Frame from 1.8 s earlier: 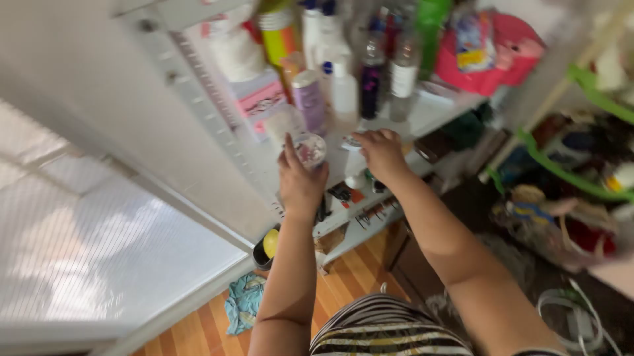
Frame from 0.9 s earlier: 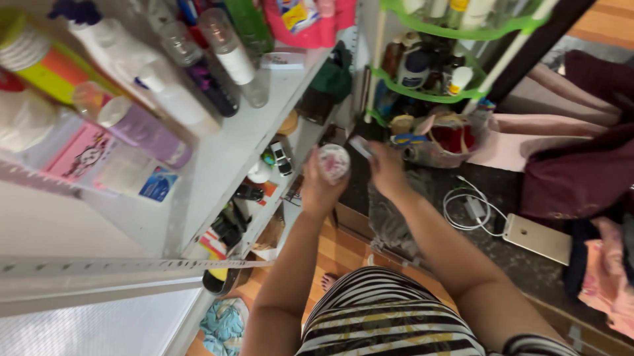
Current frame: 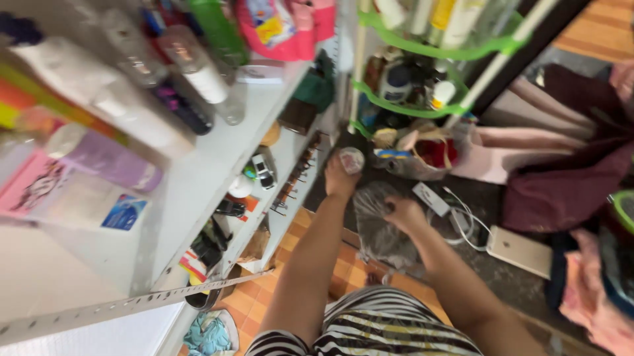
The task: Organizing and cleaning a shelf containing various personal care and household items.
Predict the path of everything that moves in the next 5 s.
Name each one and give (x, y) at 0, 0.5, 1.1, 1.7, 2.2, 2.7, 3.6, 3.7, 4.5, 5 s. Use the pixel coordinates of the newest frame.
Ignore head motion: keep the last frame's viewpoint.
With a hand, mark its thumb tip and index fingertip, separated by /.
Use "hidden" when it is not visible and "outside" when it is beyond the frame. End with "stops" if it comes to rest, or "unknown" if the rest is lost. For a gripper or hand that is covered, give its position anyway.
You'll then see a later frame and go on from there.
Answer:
grey cleaning cloth: (384, 223) (294, 246) (133, 258) (147, 269) (152, 259) (195, 279) (362, 195) (334, 212) (231, 209) (333, 168)
translucent box with blue label: (99, 201) (99, 201) (93, 214) (80, 230) (174, 234) (259, 214) (351, 193) stops
lilac bottle with white end: (106, 158) (106, 158) (106, 158) (106, 158) (106, 158) (106, 158) (106, 158) (106, 158) (107, 163) (283, 187)
left hand: (361, 175)/(336, 147) (281, 211)/(276, 200) (117, 224)/(43, 239) (112, 232)/(37, 258) (195, 248)/(127, 245) (229, 229)/(210, 214) (359, 214)/(335, 185) (348, 218)/(322, 189) (132, 166)/(89, 181) (293, 202)/(270, 179)
right hand: (385, 218)/(385, 201) (347, 200)/(326, 178) (165, 241)/(153, 224) (190, 241)/(168, 240) (216, 187)/(198, 172) (246, 239)/(219, 235) (389, 153)/(390, 127) (364, 165)/(362, 138) (253, 168)/(248, 139) (360, 130)/(364, 99)

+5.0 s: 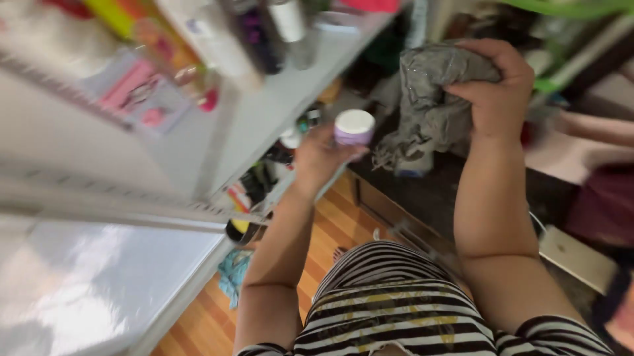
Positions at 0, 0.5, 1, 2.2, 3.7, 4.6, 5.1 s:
grey cleaning cloth: (433, 101) (538, 119) (530, 151) (264, 113) (453, 130) (446, 118) (456, 120)
lilac bottle with white end: (354, 132) (458, 166) (461, 162) (446, 136) stops
clear peach bottle with pink cap: (176, 63) (176, 63) (176, 63) (192, 61) (399, 81) (415, 88) hidden
frosted white spray bottle: (228, 51) (228, 51) (228, 51) (226, 53) (435, 85) (429, 91) (425, 94)
left hand: (361, 147)/(344, 120) (456, 177)/(454, 156) (454, 171)/(458, 142) (198, 72)/(161, 64) (411, 88)/(392, 79) (417, 93)/(405, 84) (411, 103)/(403, 84)
right hand: (452, 84)/(469, 48) (550, 101)/(583, 71) (540, 147)/(550, 113) (219, 67)/(204, 35) (446, 78)/(463, 62) (431, 75)/(448, 60) (446, 81)/(455, 69)

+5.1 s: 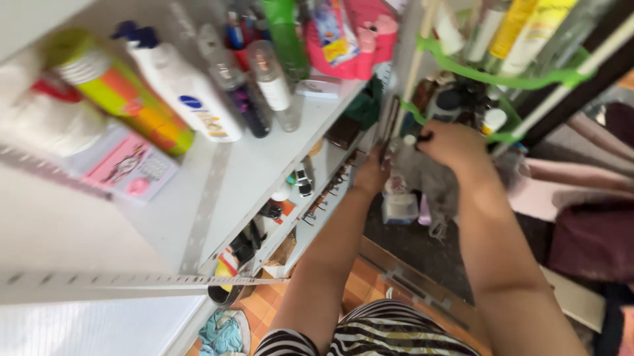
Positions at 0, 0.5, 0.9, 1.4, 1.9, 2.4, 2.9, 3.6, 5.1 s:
grey cleaning cloth: (432, 183) (332, 173) (289, 144) (412, 236) (464, 265) (457, 269) (426, 266) (239, 140) (369, 193)
dark purple body mist bottle: (244, 101) (244, 101) (244, 81) (368, 164) (437, 220) (438, 216) hidden hidden hidden
clear body mist bottle with white label: (274, 89) (274, 89) (274, 78) (417, 160) (468, 219) (462, 222) hidden hidden hidden
white Nivea pump bottle: (188, 92) (188, 92) (188, 92) (188, 92) (188, 92) (188, 92) (188, 92) (178, 86) (374, 129)
white Nivea pump bottle: (147, 59) (147, 59) (147, 59) hidden hidden hidden hidden (133, 74) (271, 128)
left hand: (387, 162)/(377, 143) (256, 136)/(226, 115) (255, 101)/(218, 81) (375, 191)/(362, 149) (437, 237)/(440, 210) (438, 235)/(435, 201) (388, 206)/(384, 180) (166, 115)/(141, 103) (283, 103)/(248, 75)
right hand: (419, 147)/(425, 135) (299, 137)/(296, 80) (264, 108)/(281, 80) (403, 195)/(416, 155) (452, 235)/(463, 219) (447, 239)/(469, 221) (409, 240)/(412, 208) (189, 112)/(189, 62) (373, 153)/(387, 119)

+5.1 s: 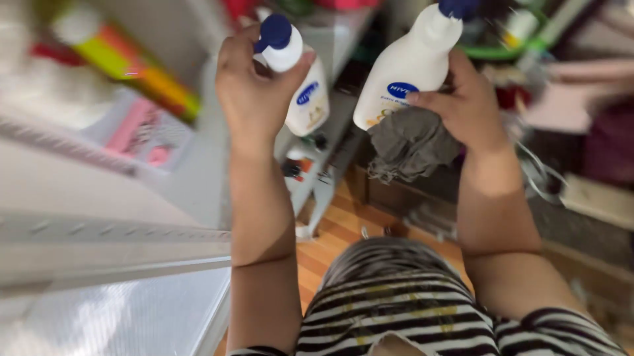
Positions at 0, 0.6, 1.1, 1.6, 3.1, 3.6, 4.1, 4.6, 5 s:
grey cleaning cloth: (411, 143) (585, 231) (557, 222) (533, 223) (221, 108) (191, 102) (252, 126) (275, 119) (261, 149)
white Nivea pump bottle: (408, 71) (620, 172) (609, 177) (598, 209) stops
white Nivea pump bottle: (300, 87) (547, 170) (592, 169) (571, 201) stops
pink toy safe: (144, 133) (144, 133) (144, 133) (144, 133) (163, 135) (149, 157) (141, 177) (136, 242) (142, 336)
white and red bag of cotton: (59, 87) hidden hidden hidden (77, 85) (53, 111) (44, 121) (27, 189) (34, 300)
tall yellow-green and orange canister: (124, 61) (124, 61) (124, 61) (124, 61) (172, 50) (150, 56) (155, 66) (180, 82) (205, 87)
left hand: (308, 55)/(265, 29) (554, 178)/(554, 140) (591, 177)/(594, 143) (534, 176)/(536, 144) (171, 126)/(101, 123) (167, 143)/(95, 147) (166, 160)/(90, 168) (169, 220)/(90, 235) (190, 300)/(95, 320)
right hand: (412, 98)/(424, 55) (608, 192)/outside (586, 191)/(621, 186) (549, 194)/(588, 192) (187, 70)/(196, 31) (139, 69)/(132, 21) (151, 70)/(143, 24) (193, 47)/(187, 14) (221, 104)/(204, 47)

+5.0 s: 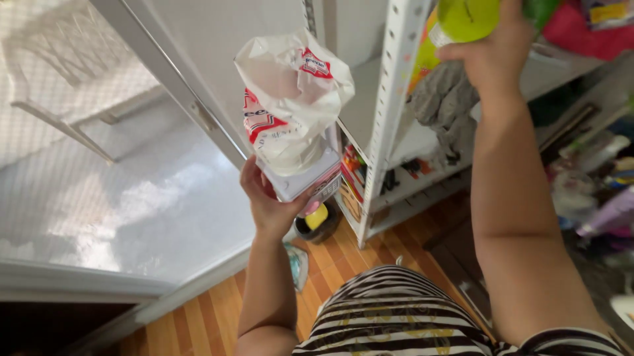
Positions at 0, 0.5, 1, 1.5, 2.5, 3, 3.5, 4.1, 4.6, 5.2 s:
grey cleaning cloth: (445, 107) (550, 261) outside outside (600, 279) (507, 138) (449, 72) (432, 91) stops
pink toy safe: (305, 180) (390, 271) (548, 263) (600, 238) (588, 225) (605, 224) stops
white and red bag of cotton: (292, 97) (408, 198) (615, 220) outside outside outside stops
tall yellow-green and orange canister: (451, 30) (543, 185) outside outside outside stops
blue and white packet with yellow label: (608, 12) (608, 12) (608, 12) (608, 12) (608, 12) (608, 12) (574, 4) (581, 40) (485, 92) (517, 133)
slim white box with dotted print: (535, 53) (535, 53) (535, 53) (535, 53) (535, 53) (535, 53) (535, 53) (535, 53) (510, 73) (533, 146)
left hand: (315, 190)/(253, 158) (381, 270)/(336, 211) (523, 267)/(505, 208) (583, 253)/(571, 199) (542, 242)/(541, 199) (509, 155)/(488, 125) (440, 70)/(420, 59) (464, 97)/(430, 71) (493, 97)/(475, 81) (512, 148)/(503, 128)
right hand: (442, 53)/outside (563, 202)/(600, 167) outside outside (616, 255)/outside (560, 117)/(557, 112) (572, 35)/(596, 18) (579, 70)/(588, 67) (533, 70)/(541, 62) (521, 164)/(550, 149)

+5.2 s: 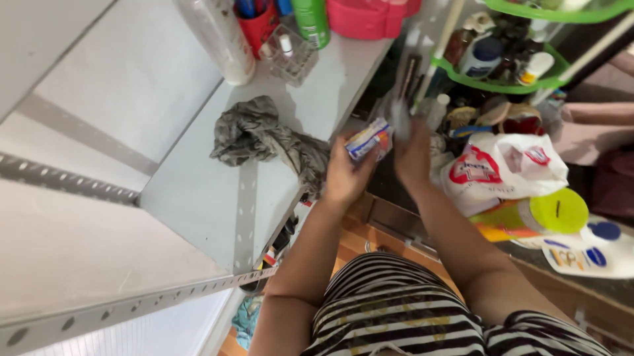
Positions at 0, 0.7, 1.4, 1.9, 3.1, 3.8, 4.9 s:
blue and white packet with yellow label: (369, 140) (402, 139) (507, 108) (583, 192) stops
slim white box with dotted print: (400, 117) (406, 172) (401, 171) stops
tall clear pump bottle: (220, 40) (220, 40) (220, 40) (220, 40) (209, 16) (325, 38) outside
tall green tube can: (311, 22) (311, 22) (311, 22) (311, 22) outside (408, 71) outside
left hand: (375, 150)/(358, 133) (408, 152)/(398, 137) (509, 119)/(531, 84) (401, 120)/(401, 104) (235, 18)/(177, 22) (337, 70)/(282, 17) outside
right hand: (397, 141)/(412, 119) (399, 191)/(405, 186) (462, 214)/(470, 190) (414, 181)/(407, 163) outside (415, 55)/(426, 39) outside

